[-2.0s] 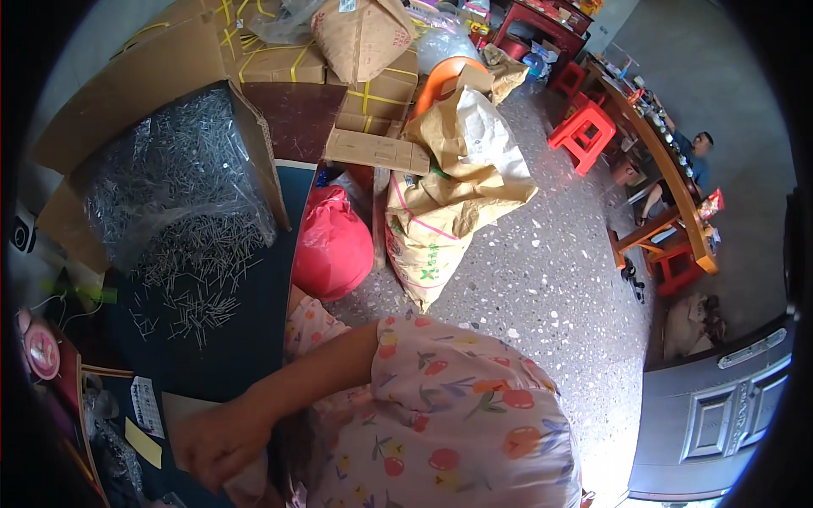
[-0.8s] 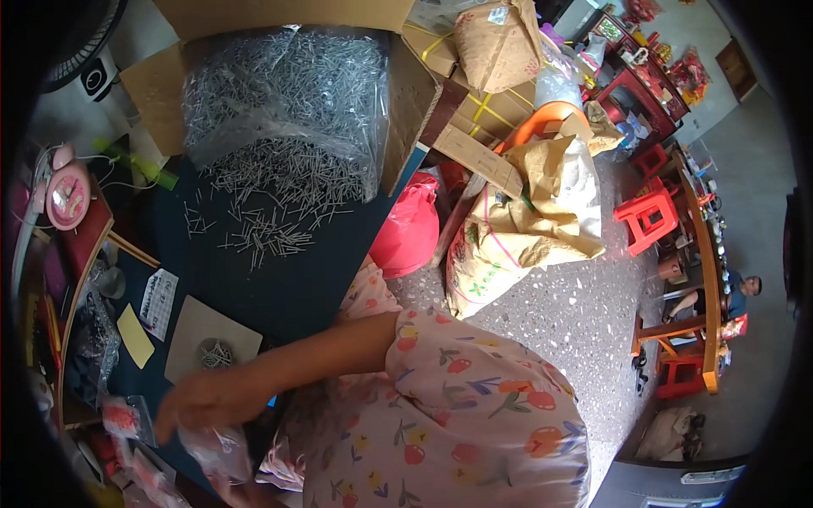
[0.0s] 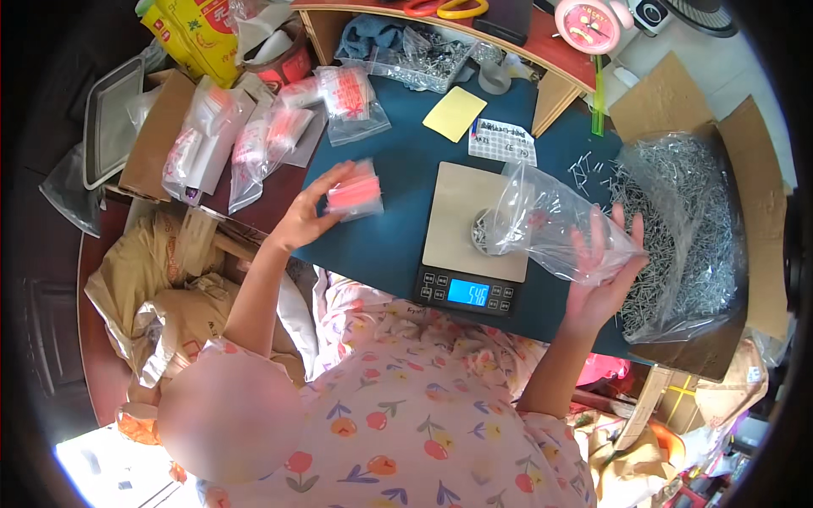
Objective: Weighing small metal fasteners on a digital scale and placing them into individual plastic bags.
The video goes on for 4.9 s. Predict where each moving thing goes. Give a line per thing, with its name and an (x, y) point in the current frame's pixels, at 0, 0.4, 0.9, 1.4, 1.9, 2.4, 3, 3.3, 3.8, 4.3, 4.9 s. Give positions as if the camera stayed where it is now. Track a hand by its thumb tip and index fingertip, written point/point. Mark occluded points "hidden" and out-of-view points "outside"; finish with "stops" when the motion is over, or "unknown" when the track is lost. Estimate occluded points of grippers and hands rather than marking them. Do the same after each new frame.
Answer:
large clear plastic bag: (559, 226) (549, 223) (545, 210) (569, 377) (557, 392) (591, 394) hidden hidden hidden hidden hidden
stack of small red-striped zip bags: (354, 192) (360, 195) (360, 195) (360, 195) (368, 193) (334, 187) (334, 182) (300, 192) (359, 202) (365, 203) (369, 208)
left hand: (340, 214)/(346, 166) (338, 242)/(325, 163) (343, 259)/(322, 170) (346, 208)/(346, 180) (358, 194)/(358, 170) (327, 160)/(322, 134) (331, 154)/(328, 133) (289, 160)/(287, 142) (343, 183)/(340, 155) (335, 207)/(358, 176) (340, 215)/(359, 191)
right hand: (650, 259)/(631, 211) (645, 262)/(629, 205) (646, 266)/(629, 198) (632, 326)/(610, 330) (596, 381)/(587, 372) (597, 401)/(601, 387) (591, 350)/(595, 354) (576, 341)/(577, 343) (602, 370)/(609, 365) (550, 364)/(549, 353) (533, 349)/(525, 327)

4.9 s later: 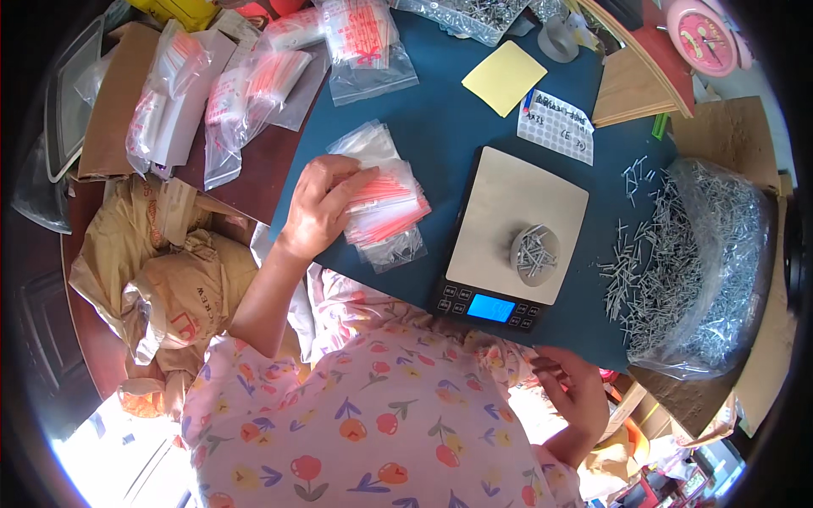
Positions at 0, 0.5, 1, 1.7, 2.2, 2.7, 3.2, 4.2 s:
left hand: (343, 196)/(370, 170) (356, 205)/(364, 187) (359, 207)/(368, 189) (355, 217)/(368, 196) (359, 212)/(365, 202) (361, 210)/(365, 200) (362, 217)/(367, 205) (362, 217)/(371, 199)
right hand: (546, 375)/(543, 350) (410, 189)/(399, 159) (395, 185)/(396, 172) (391, 179)/(401, 181) (398, 165)/(411, 183) (401, 164)/(413, 183) (405, 164)/(414, 140) (398, 200)/(401, 183)

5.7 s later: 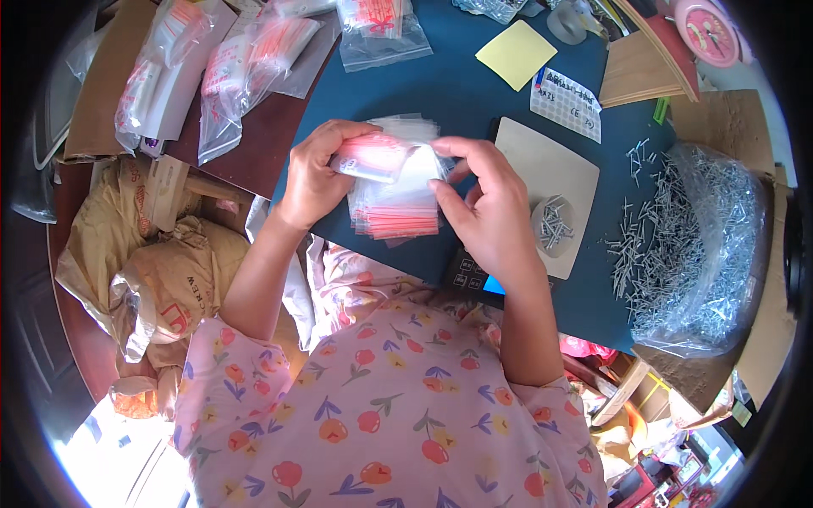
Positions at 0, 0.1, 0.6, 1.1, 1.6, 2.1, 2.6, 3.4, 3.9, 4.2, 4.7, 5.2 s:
stack of small red-striped zip bags: (396, 197) (396, 197) (396, 197) (396, 197) (398, 172) (430, 203) stops
small folded bunch of zip bags: (385, 157) (392, 154) (393, 149) (431, 115) (539, 154) (499, 203) (509, 249) (423, 259) (420, 304) (410, 309) (414, 306) (430, 317)
small clear zip bag: hidden hidden hidden hidden hidden hidden hidden hidden (433, 323) (438, 340) (444, 338) (449, 343)
left hand: (368, 162)/(373, 130) (371, 162)/(375, 129) (391, 182)/(396, 158) (406, 198)/(412, 162) (356, 187)/(391, 162) (440, 237)/(471, 167) (473, 278)/(507, 238) (407, 215)/(423, 200) (425, 298)/(429, 289) (428, 302)/(398, 312) (441, 316)/(444, 309) (460, 339)/(451, 328)
right hand: (441, 183)/(443, 146) (437, 176)/(442, 131) (414, 177)/(422, 111) (454, 113)/(467, 99) (583, 153)/(590, 122) (544, 178)/(541, 140) (548, 241)/(556, 174) (456, 277)/(460, 236) (435, 320)/(444, 295) (463, 308)/(461, 304) (465, 313)/(468, 306) (468, 321)/(470, 314)

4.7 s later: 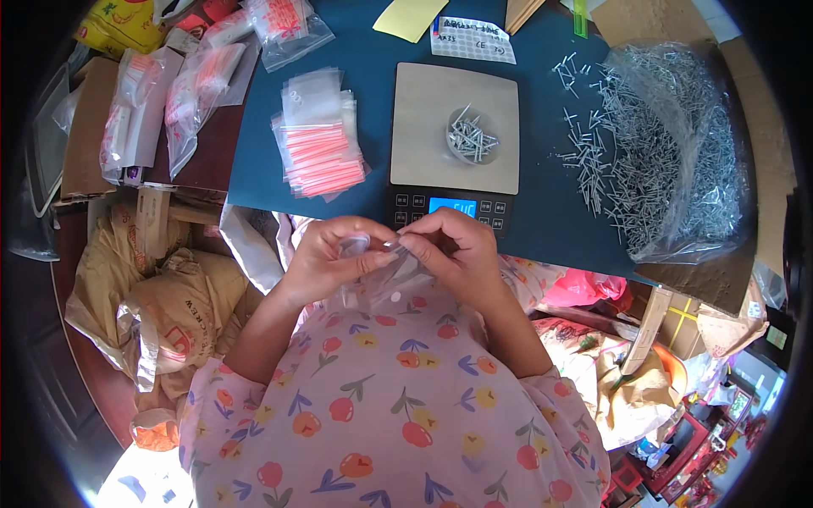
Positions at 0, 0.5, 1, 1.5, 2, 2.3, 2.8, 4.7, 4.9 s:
small folded bunch of zip bags: (354, 246) (368, 251) (381, 250) (381, 245) (388, 208) hidden hidden (318, 225) (265, 237)
small clear zip bag: (391, 274) (396, 277) (423, 260) (426, 249) (424, 207) (449, 164) (462, 142) (374, 248) (328, 238)
small clear plastic cup: (473, 136) (473, 136) (473, 136) (473, 136) (494, 127) (504, 120) (485, 123) (472, 131) (472, 131)
batch of small metal fasteners: (471, 137) (471, 137) (471, 137) (471, 137) (493, 126) (505, 120) hidden (375, 253) (326, 242)
left hand: (384, 253)/(385, 244) (405, 270)/(392, 259) (412, 268)/(407, 260) (401, 264)/(392, 246) (410, 218)/(394, 206) (434, 180)/(444, 169) (426, 169)/(461, 156) (356, 238)/(349, 215) (296, 245)/(289, 240)
right hand: (404, 241)/(407, 236) (410, 250)/(413, 244) (435, 233)/(438, 231) (489, 168)/(519, 117) (484, 164)/(506, 106) (506, 152)/(505, 80) (488, 149)/(466, 115) (410, 251)/(420, 230) (485, 218)/(491, 180)

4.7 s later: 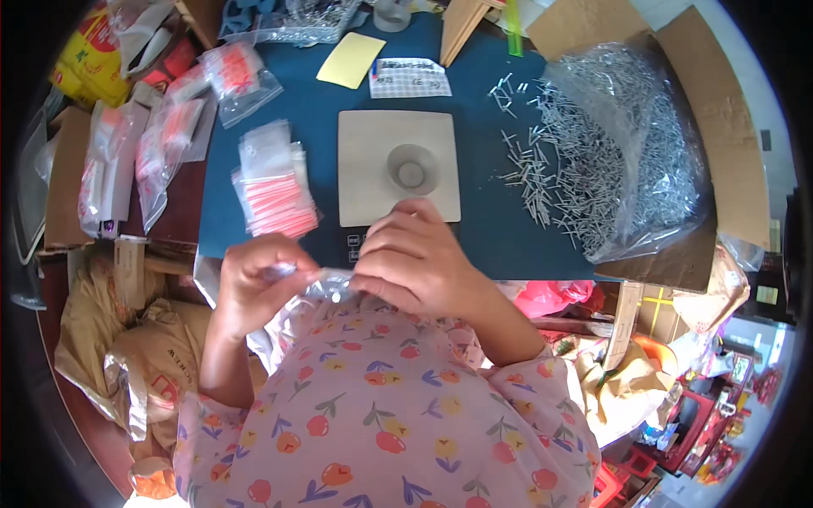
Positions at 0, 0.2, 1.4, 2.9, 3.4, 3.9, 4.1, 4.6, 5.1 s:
small folded bunch of zip bags: (281, 271) (237, 283) hidden hidden (302, 245) (338, 294) (332, 283) (321, 270) (304, 278)
small clear zip bag: (330, 287) (292, 280) (203, 281) hidden hidden hidden hidden hidden hidden
batch of small metal fasteners: (333, 291) (292, 284) hidden hidden hidden hidden hidden hidden hidden
batch of small metal fasteners: hidden hidden hidden (436, 157) (411, 168) stops
left hand: (315, 279)/(307, 259) (265, 289)/(258, 284) (211, 281)/(203, 278) (315, 208)/(302, 184) (330, 242)/(322, 245) (355, 291)/(349, 293) (349, 277)/(345, 286) (339, 267)/(334, 275) (333, 272)/(312, 285)
right hand: (363, 287)/(367, 268) (432, 249)/(432, 214) (528, 175)/(545, 150) (439, 169)/(429, 154) (502, 163)/(502, 150) (544, 175)/(547, 170) (528, 165)/(527, 158) (508, 160)/(514, 146) (530, 171)/(539, 167)

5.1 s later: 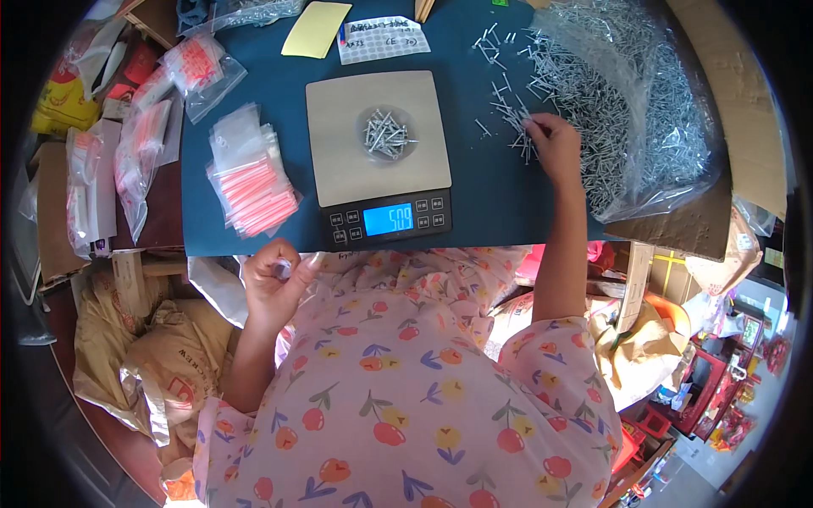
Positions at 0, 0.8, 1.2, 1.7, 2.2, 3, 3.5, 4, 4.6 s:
small folded bunch of zip bags: (286, 268) (312, 260) (301, 247) (304, 271) (312, 284) (310, 313) (263, 267) hidden hidden
small clear zip bag: hidden hidden (336, 298) (334, 282) (346, 288) (353, 282) (306, 233) (338, 192) (368, 152)
small clear plastic cup: (386, 133) (386, 133) (386, 133) (386, 133) (386, 133) (386, 133) (386, 133) (410, 125) (416, 115)
batch of small metal fasteners: (385, 133) (385, 133) (385, 133) (385, 133) (385, 133) (385, 133) (385, 133) (407, 125) (360, 157)
left hand: (316, 258)/(296, 273) (346, 251)/(325, 265) (324, 235)/(317, 246) (334, 280)/(325, 274) (342, 298)/(338, 287) (337, 309)/(324, 305) (288, 263)/(281, 260) (337, 201)/(339, 187) (352, 185)/(373, 168)
right hand: (523, 124)/(532, 120) (399, 128)/(400, 117) (330, 283)/(331, 273) (353, 279)/(359, 280) (347, 281)/(358, 276) (383, 242)/(384, 241) (460, 144)/(470, 95) (409, 161)/(407, 99) (418, 149)/(405, 97)

